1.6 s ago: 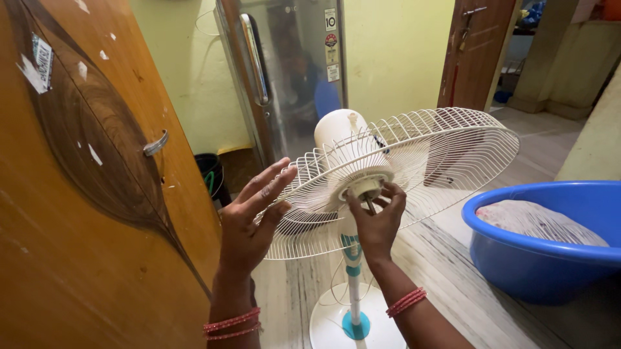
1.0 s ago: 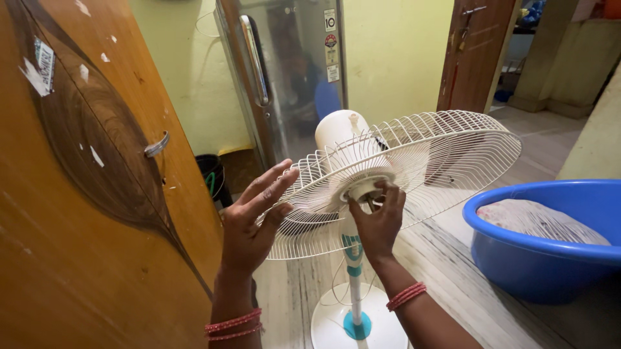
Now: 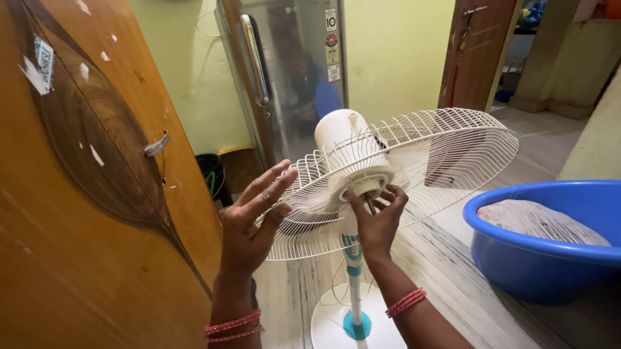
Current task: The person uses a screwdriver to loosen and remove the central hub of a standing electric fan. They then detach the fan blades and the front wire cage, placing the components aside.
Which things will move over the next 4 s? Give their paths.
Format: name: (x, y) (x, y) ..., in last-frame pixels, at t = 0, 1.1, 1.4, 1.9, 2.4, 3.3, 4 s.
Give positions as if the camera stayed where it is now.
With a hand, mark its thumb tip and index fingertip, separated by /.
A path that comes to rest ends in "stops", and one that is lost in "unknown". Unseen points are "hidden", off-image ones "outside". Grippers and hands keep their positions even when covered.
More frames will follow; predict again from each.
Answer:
left hand: (291, 205)/(292, 172) (292, 208)/(292, 175) (293, 209)/(292, 176) (293, 209)/(292, 178) (294, 211)/(291, 181) (289, 215)/(282, 181) (262, 218)/(270, 180)
right hand: (349, 195)/(386, 185) (358, 190)/(381, 187) (348, 201)/(374, 182) (360, 195)/(382, 191) (352, 196)/(379, 187) stops

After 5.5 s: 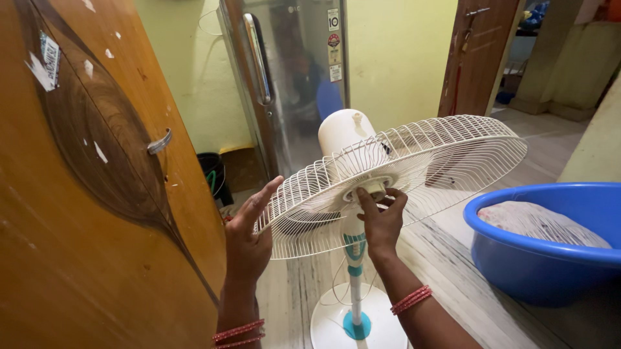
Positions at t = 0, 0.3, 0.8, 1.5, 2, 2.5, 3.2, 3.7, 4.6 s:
white wire rear fan guard: (386, 182) (387, 184) (389, 194) (405, 205) (433, 217) (476, 201) outside outside outside
white plastic lock nut: (372, 189) (371, 193) (378, 199) (402, 224) (433, 231) (498, 226) outside outside outside
left hand: (266, 218)/(276, 180) (267, 220)/(277, 184) (261, 233)/(275, 193) (265, 241)/(270, 202) (274, 253)/(270, 214) (299, 238)/(292, 201) (437, 274)/(423, 233) outside/(519, 316) outside
right hand: (359, 192)/(384, 190) (352, 201)/(382, 187) (359, 207)/(387, 192) (385, 235)/(417, 215) (415, 245)/(450, 220) (475, 237)/(519, 216) outside outside outside

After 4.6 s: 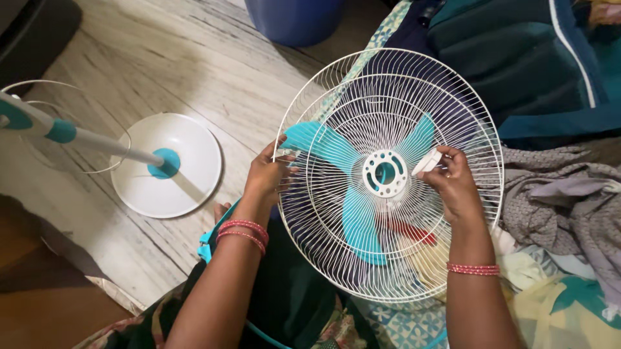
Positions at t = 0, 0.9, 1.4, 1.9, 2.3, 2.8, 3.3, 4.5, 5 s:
white wire rear fan guard: (387, 174) (389, 175) (390, 176) (389, 175) (385, 174) (380, 121) (372, 125) (386, 185) (303, 144)
white plastic lock nut: (427, 163) (399, 145) (379, 141) (369, 159) stops
red-orange screwdriver: (409, 231) (409, 231) (409, 231) (409, 231) (409, 231) (409, 231) (401, 227) (469, 210) (112, 244)
left hand: (286, 173)/(283, 137) (294, 160)/(287, 143) (295, 154)/(288, 143) (294, 150)/(293, 154) (285, 143)/(291, 148) (248, 132)/(266, 137) (249, 134)/(265, 139) (290, 152)/(287, 152) (199, 125)/(207, 104)
right hand: (421, 175)/(438, 147) (389, 157)/(407, 137) (372, 158)/(387, 146) (383, 167)/(398, 142) (418, 193)/(420, 181) (534, 215)/(527, 218) (408, 227)/(410, 220) (497, 189)/(517, 180) (345, 153)/(368, 131)

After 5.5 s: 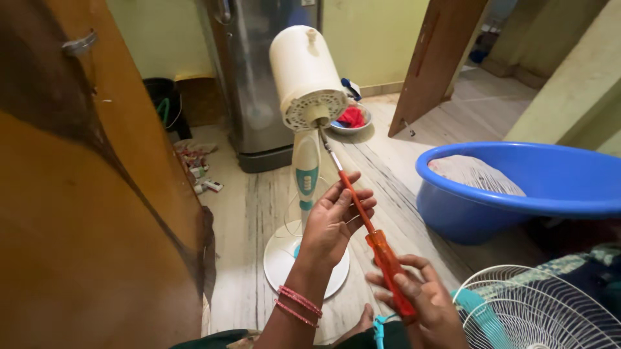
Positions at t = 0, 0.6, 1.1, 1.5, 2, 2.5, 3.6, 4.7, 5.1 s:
red-orange screwdriver: (376, 238) (347, 202) (355, 191) (366, 197) (361, 188) (341, 180) stops
left hand: (347, 188)/(356, 175) (311, 138)/(315, 127) (334, 72)/(337, 70) (326, 57)/(326, 50) (330, 59)/(338, 59) (331, 73)/(344, 74) (324, 94)/(338, 72) (314, 95)/(336, 77) (310, 94)/(337, 77)
right hand: (403, 278)/(399, 261) (368, 236)/(363, 218) (371, 238)/(372, 219) (386, 251)/(387, 229) (392, 233)/(381, 219) (368, 201)/(351, 204) (358, 190)/(351, 186) (335, 211)/(351, 179) (355, 193)/(347, 183)

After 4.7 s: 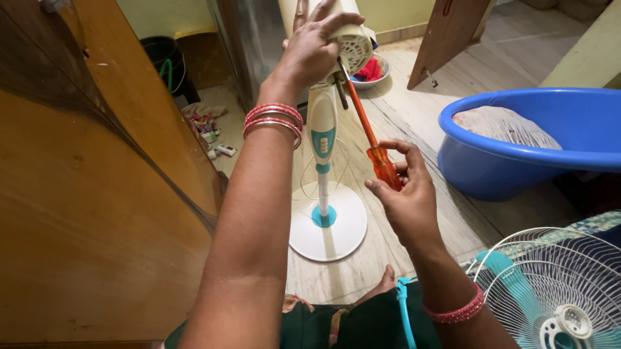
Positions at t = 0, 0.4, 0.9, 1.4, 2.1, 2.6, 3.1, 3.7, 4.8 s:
left hand: (335, 49)/(361, 24) (330, 48)/(362, 25) (326, 51)/(363, 26) (324, 58)/(366, 26) (329, 58)/(365, 25) (329, 63)/(365, 26) (328, 64)/(365, 28) (326, 66)/(364, 27) (336, 90)/(333, 77)
right hand: (366, 182)/(383, 146) (389, 162)/(377, 151) (370, 176)/(375, 143) (367, 183)/(365, 159) (371, 172)/(368, 152) (383, 160)/(374, 144) (370, 166)/(370, 149) (377, 160)/(371, 139) (358, 166)/(367, 135)

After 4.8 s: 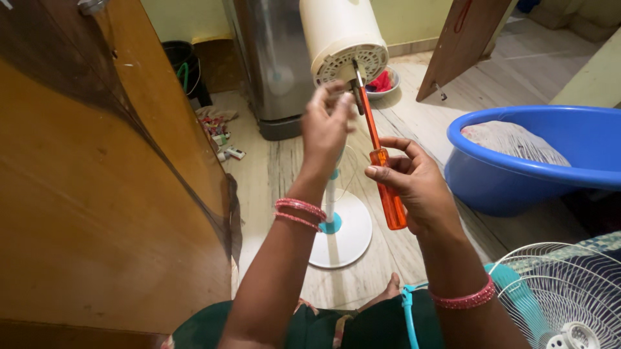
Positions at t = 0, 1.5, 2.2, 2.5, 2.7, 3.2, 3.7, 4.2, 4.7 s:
left hand: (350, 98)/(348, 85) (376, 110)/(373, 102) (367, 109)/(368, 100) (372, 111)/(367, 100) (367, 111)/(361, 96) (372, 110)/(366, 96) (367, 108)/(363, 94) stops
right hand: (370, 171)/(379, 142) (384, 168)/(394, 146) (399, 165)/(392, 151) (391, 172)/(391, 151) (404, 165)/(384, 152) (384, 172)/(386, 147) (398, 162)/(383, 147) (391, 167)/(386, 148) (388, 168)/(385, 146)

